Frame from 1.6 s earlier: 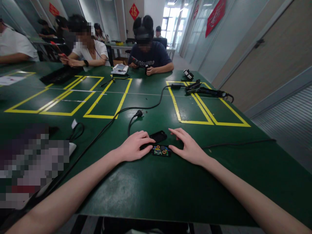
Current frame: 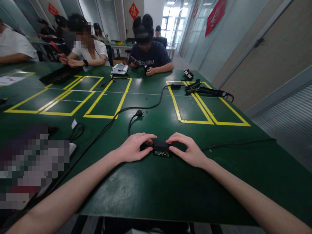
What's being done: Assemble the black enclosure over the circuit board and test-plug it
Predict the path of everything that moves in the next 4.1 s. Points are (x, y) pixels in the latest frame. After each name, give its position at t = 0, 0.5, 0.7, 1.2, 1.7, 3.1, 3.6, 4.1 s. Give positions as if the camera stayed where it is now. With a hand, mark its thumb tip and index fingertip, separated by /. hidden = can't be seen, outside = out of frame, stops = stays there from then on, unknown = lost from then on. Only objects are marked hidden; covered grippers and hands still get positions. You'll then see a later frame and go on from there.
circuit board with power cord: (161, 153) hidden hidden hidden hidden (232, 131) (236, 131) (241, 130)
black enclosure half: (161, 146) (161, 150) (162, 148) (164, 146) (205, 115) (241, 129) (247, 132) (254, 135)
black enclosure half: (162, 156) (162, 154) (162, 154) (164, 150) (203, 120) (234, 135) stops
left hand: (150, 149)/(157, 139) (155, 156)/(159, 147) (157, 155)/(157, 147) (161, 152)/(159, 144) (151, 141)/(159, 130) (150, 143)/(155, 139) stops
right hand: (169, 147)/(165, 145) (167, 158)/(163, 153) (166, 157)/(162, 150) (166, 152)/(159, 144) (202, 122)/(203, 116) (237, 133)/(245, 126) unknown

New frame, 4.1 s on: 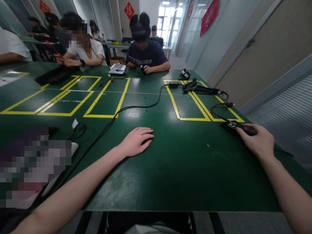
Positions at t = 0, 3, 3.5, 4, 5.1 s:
circuit board with power cord: (236, 125) (264, 137) (243, 130) (223, 123) (159, 135)
black enclosure half: (248, 130) (250, 131) hidden hidden (152, 134)
black enclosure half: (229, 128) (229, 128) (229, 128) (215, 127) (154, 148)
left hand: (151, 141)/(154, 138) (151, 141)/(155, 139) (151, 141)/(155, 139) (151, 141)/(154, 139) (152, 143)/(148, 143)

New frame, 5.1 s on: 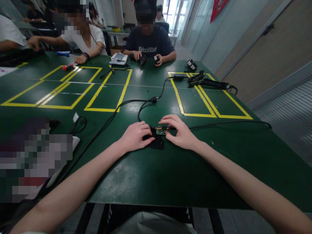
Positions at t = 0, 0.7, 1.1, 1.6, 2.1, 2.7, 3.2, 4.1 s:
circuit board with power cord: (161, 131) (159, 128) (157, 129) (155, 129) (158, 132) (159, 130) (159, 128) (161, 137)
black enclosure half: (154, 130) (160, 121) stops
black enclosure half: (156, 144) (161, 139) stops
left hand: (154, 138)/(150, 138) (156, 136)/(151, 134) (154, 140)/(154, 126) (155, 135)/(153, 125) (158, 136)/(155, 128) (147, 130)/(150, 126) (149, 128)/(148, 129) (151, 136)/(150, 138)
right hand: (168, 132)/(158, 125) (173, 130)/(170, 132) (169, 129)/(166, 130) (168, 130)/(165, 130) (164, 136)/(162, 124) (169, 133)/(165, 123) (177, 128)/(179, 135) (176, 136)/(170, 137)

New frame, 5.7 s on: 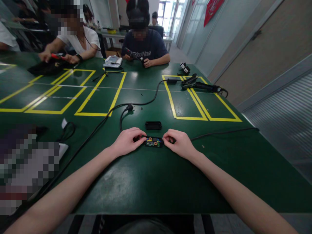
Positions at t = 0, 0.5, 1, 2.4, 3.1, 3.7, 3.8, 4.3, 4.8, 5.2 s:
black enclosure half: (154, 125) (153, 125) (154, 130) (153, 137) (155, 137) (156, 142) stops
left hand: (145, 138)/(145, 139) (145, 134)/(148, 126) (146, 135)/(149, 134) (145, 144)/(143, 138) (149, 142)/(149, 136) (151, 146)/(152, 138) (152, 146)/(152, 139) (153, 147)/(155, 138) (154, 147)/(159, 138) (157, 155)/(160, 133)
right hand: (164, 139)/(165, 142) (164, 134)/(157, 127) (162, 137)/(156, 134) (163, 144)/(162, 143) (161, 145)/(157, 137) (157, 147)/(155, 141) (156, 148)/(155, 140) (155, 149)/(155, 140) (155, 148)/(157, 141) (157, 146)/(156, 138)

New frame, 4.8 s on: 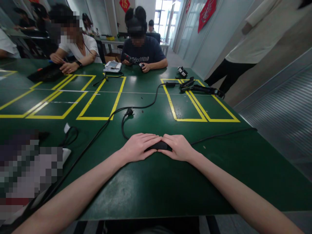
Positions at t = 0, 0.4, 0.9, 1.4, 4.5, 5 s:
black enclosure half: (160, 149) (158, 148) (159, 146) (158, 143) hidden (213, 118)
left hand: (156, 149)/(161, 140) (160, 157)/(162, 135) (158, 150)/(157, 138) (153, 145)/(155, 138) (152, 146)/(154, 145) (152, 146)/(154, 144)
right hand: (158, 150)/(159, 143) (160, 147)/(157, 140) (164, 144)/(157, 136) (161, 145)/(155, 135) unknown

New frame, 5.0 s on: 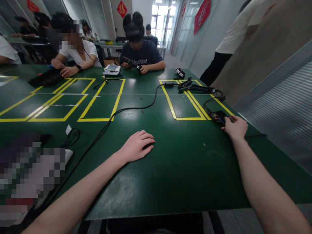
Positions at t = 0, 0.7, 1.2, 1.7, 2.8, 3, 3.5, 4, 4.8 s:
circuit board with power cord: hidden (216, 116) (221, 116) (217, 116) (158, 143) (159, 142) (157, 140) (156, 136) (156, 136)
black enclosure half: hidden (217, 113) (224, 112) (222, 118) (159, 131) stops
black enclosure half: (214, 118) (214, 118) (214, 118) (209, 117) (162, 154) stops
left hand: (153, 146)/(155, 144) (154, 146)/(155, 144) (153, 146)/(155, 144) (153, 146)/(155, 144) (156, 152)/(156, 137) (155, 147)/(157, 139) (150, 139)/(155, 137) (149, 137)/(154, 133) (150, 139)/(151, 133)

